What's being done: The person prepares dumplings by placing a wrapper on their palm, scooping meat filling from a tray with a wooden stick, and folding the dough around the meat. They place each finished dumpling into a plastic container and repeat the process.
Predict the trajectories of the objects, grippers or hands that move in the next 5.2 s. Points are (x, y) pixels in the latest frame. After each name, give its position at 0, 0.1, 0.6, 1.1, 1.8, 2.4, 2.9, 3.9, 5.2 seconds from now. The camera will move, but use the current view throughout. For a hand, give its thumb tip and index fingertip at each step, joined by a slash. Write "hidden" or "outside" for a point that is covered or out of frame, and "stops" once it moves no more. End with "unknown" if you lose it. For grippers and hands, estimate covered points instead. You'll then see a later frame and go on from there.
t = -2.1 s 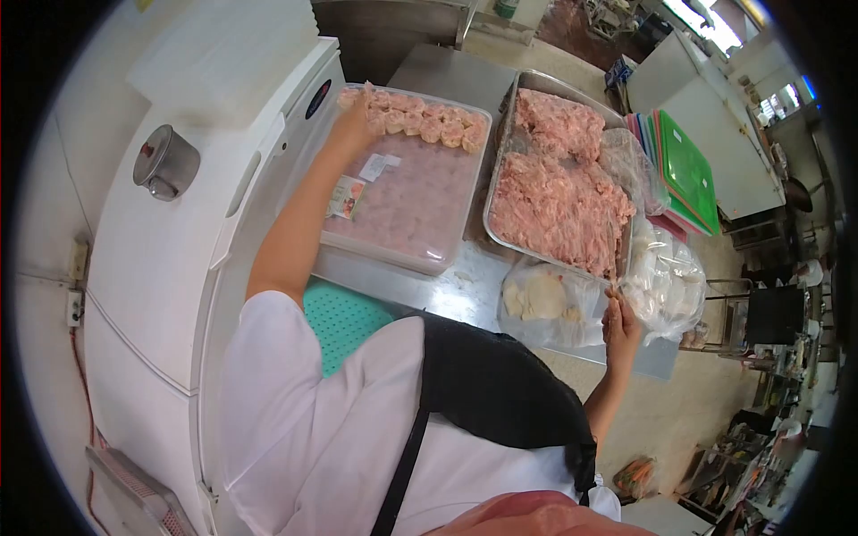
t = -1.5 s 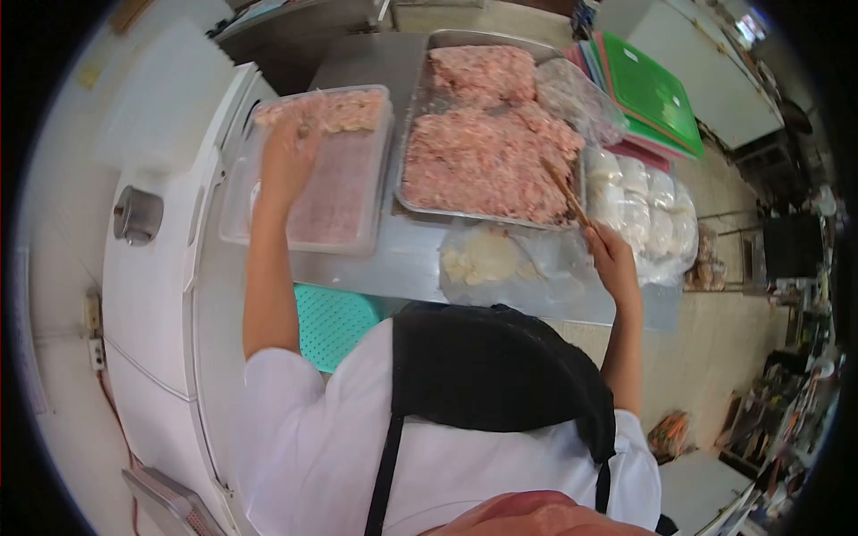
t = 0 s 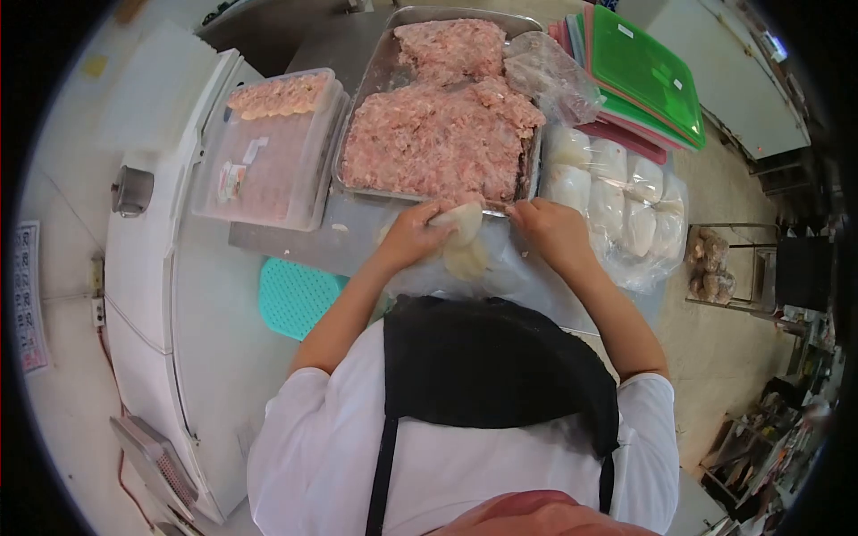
wooden filling stick: (495, 205) (488, 203) (501, 121) (468, 161) (464, 190) (466, 147) (467, 143) (481, 145) (304, 152)
round dumpling wrapper: (460, 221) (455, 217) (396, 168) (345, 142) (395, 174) (404, 119) (410, 129) (416, 136) (238, 154)
left hand: (454, 224)/(455, 211) (450, 217)/(452, 205) (399, 168)/(399, 156) (346, 134)/(359, 123) (401, 162)/(415, 154) (366, 101)/(407, 87) (379, 106)/(419, 95) (440, 159)/(428, 132) (275, 170)/(280, 131)
right hand: (516, 214)/(528, 218) (505, 213)/(518, 216) (517, 135)/(525, 136) (482, 180)/(491, 184) (474, 202)/(487, 212) (476, 169)/(478, 164) (531, 181)/(524, 157) (538, 166)/(532, 147) (337, 182)/(343, 158)

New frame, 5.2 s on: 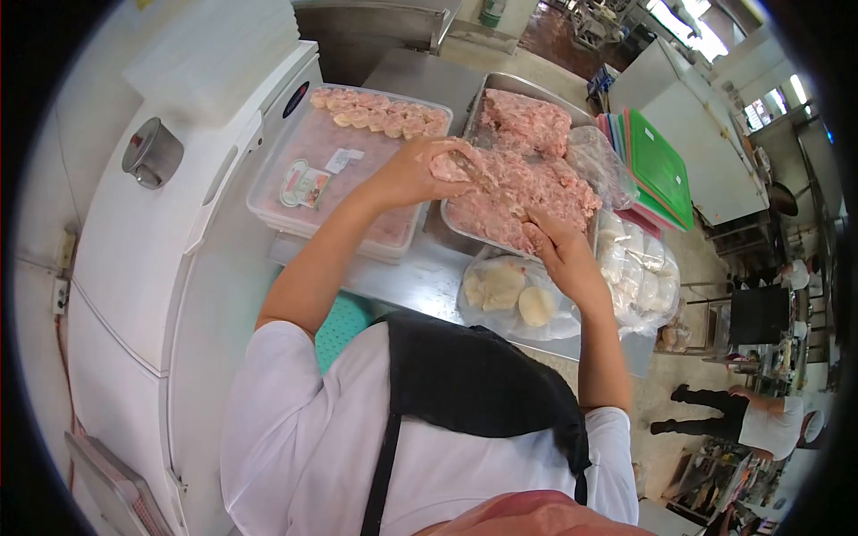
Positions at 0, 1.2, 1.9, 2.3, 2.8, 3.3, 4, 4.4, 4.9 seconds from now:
wooden filling stick: (493, 190) (557, 257) (582, 186) (577, 219) (562, 230) (544, 229) (565, 207) (566, 205) (538, 248)
round dumpling wrapper: (452, 165) (323, 91) (359, 91) hidden hidden hidden hidden hidden hidden
round dumpling wrapper: (536, 306) (536, 306) (540, 306) (533, 299) (506, 274) (479, 191) (501, 167) (477, 148) (471, 168)
left hand: (475, 197)/(471, 159) (328, 117)/(327, 85) (530, 318)/(545, 305) (539, 313)/(543, 305) (516, 267)/(516, 255) (484, 178)/(489, 169) (484, 128)/(515, 145) (461, 117)/(486, 122) (457, 144)/(479, 145)
right hand: (536, 231)/(534, 211) (557, 269)/(551, 262) (595, 209)/(595, 212) (593, 233)/(593, 235) (577, 247)/(575, 250) (556, 242)/(557, 248) (588, 233)/(591, 223) (591, 227)/(595, 231) (555, 263)/(557, 270)

